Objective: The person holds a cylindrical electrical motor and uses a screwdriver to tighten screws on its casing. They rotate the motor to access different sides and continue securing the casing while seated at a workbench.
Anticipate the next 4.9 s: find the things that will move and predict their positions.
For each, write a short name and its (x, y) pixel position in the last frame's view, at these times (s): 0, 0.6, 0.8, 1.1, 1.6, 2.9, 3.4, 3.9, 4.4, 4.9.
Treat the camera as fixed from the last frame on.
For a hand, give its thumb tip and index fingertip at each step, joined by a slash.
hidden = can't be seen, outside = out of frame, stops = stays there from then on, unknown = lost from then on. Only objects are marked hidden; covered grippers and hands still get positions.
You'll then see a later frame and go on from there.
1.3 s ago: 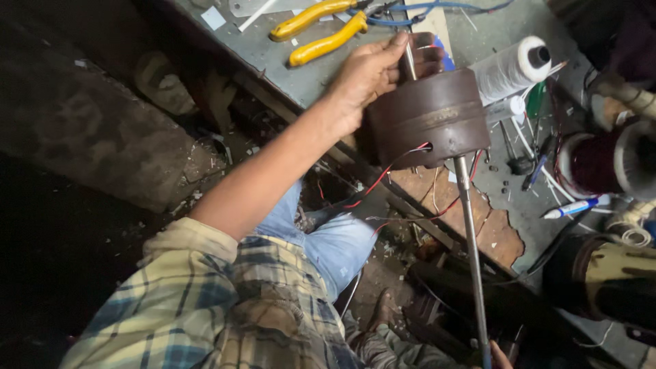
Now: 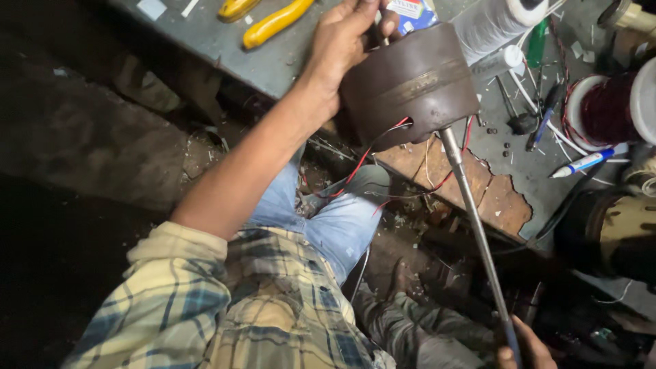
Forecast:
brown cylindrical electric motor: (410, 86) (387, 92) (403, 87) (408, 86) (387, 93) (394, 98) (387, 99) (388, 95) (380, 96) (399, 90)
long T-handle socket wrench: (484, 249) (453, 262) (459, 244) (465, 229) (560, 235) (559, 147) stops
small metal nut: (495, 131) (495, 131) (495, 131) (495, 131) (495, 131) hidden hidden hidden (503, 146) (495, 168)
left hand: outside/(383, 11) (353, 5)/(370, 11) (368, 0)/(376, 10) outside/(379, 6) (353, 5)/(364, 15) (350, 13)/(363, 30) (346, 13)/(361, 25) (344, 12)/(363, 19) (334, 14)/(349, 14) (351, 7)/(370, 13)
right hand: (501, 338)/(515, 316) (481, 351)/(487, 327) (484, 335)/(494, 318) (491, 320)/(501, 300) (515, 321)/(533, 312) (493, 165)/(497, 145) (494, 154)/(502, 139) (489, 156)/(498, 145) (501, 166)/(505, 154) (494, 167)/(512, 164)

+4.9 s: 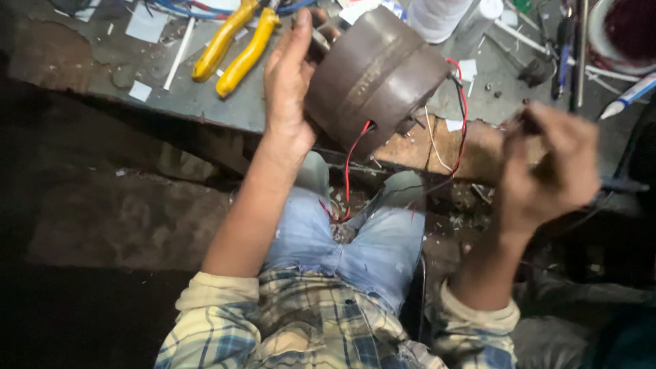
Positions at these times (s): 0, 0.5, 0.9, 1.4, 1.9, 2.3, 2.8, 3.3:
small metal nut: (509, 123) (431, 133) (411, 174) (376, 164) (371, 163) (374, 161) stops
right hand: (510, 123)/(527, 112) (424, 133)/(450, 131) (416, 170)/(431, 165) (378, 171)/(393, 165) (371, 168)/(385, 159) (382, 179)/(402, 169) (453, 167)/(464, 157) (500, 96)/(507, 88)

